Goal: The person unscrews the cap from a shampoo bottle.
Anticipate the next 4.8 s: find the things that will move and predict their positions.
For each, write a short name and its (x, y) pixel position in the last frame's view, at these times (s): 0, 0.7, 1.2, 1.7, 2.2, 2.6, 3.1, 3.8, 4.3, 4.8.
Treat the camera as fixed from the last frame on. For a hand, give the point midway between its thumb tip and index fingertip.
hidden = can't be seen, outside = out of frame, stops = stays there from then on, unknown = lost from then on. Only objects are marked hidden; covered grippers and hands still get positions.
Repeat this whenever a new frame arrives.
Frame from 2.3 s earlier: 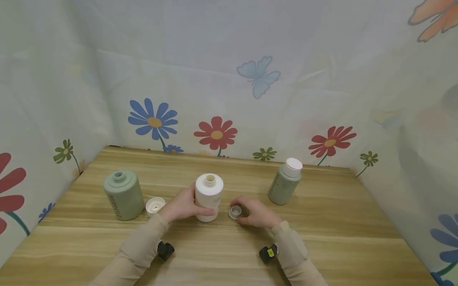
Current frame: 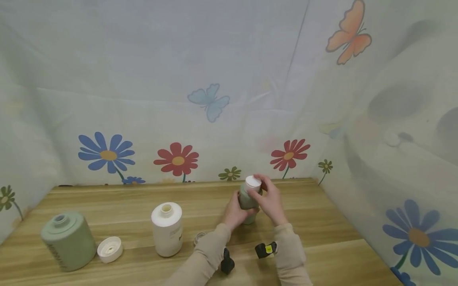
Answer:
slim green shampoo bottle: (248, 203) (247, 212) (230, 230) (205, 260) (197, 267) (195, 267) (194, 264) stops
tall white bottle cap: (253, 184) (254, 190) (241, 207) (224, 236) (216, 243) (213, 246) stops
left hand: (245, 198) (246, 205) (230, 225) (207, 257) (199, 259) (197, 260) (195, 258) stops
right hand: (246, 181) (247, 186) (229, 206) (212, 237) (206, 243) (204, 249) (203, 243) (203, 238) (205, 244) (202, 241)

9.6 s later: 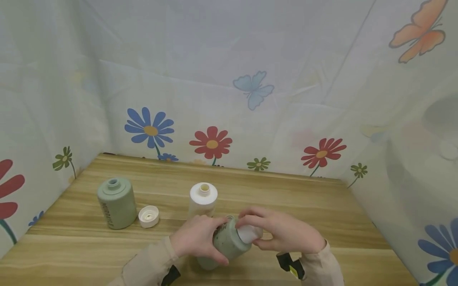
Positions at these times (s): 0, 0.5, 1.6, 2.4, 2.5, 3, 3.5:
slim green shampoo bottle: (225, 244) (225, 244) (229, 244) (268, 223) (271, 221) (278, 219) (280, 217)
tall white bottle cap: (249, 231) (249, 229) (277, 201) (303, 204) (303, 208) (305, 221) (299, 229)
left hand: (225, 240) (225, 241) (229, 241) (268, 217) (270, 216) (278, 213) (278, 211)
right hand: (239, 233) (239, 225) (270, 201) (291, 204) (292, 207) (299, 219) (294, 226)

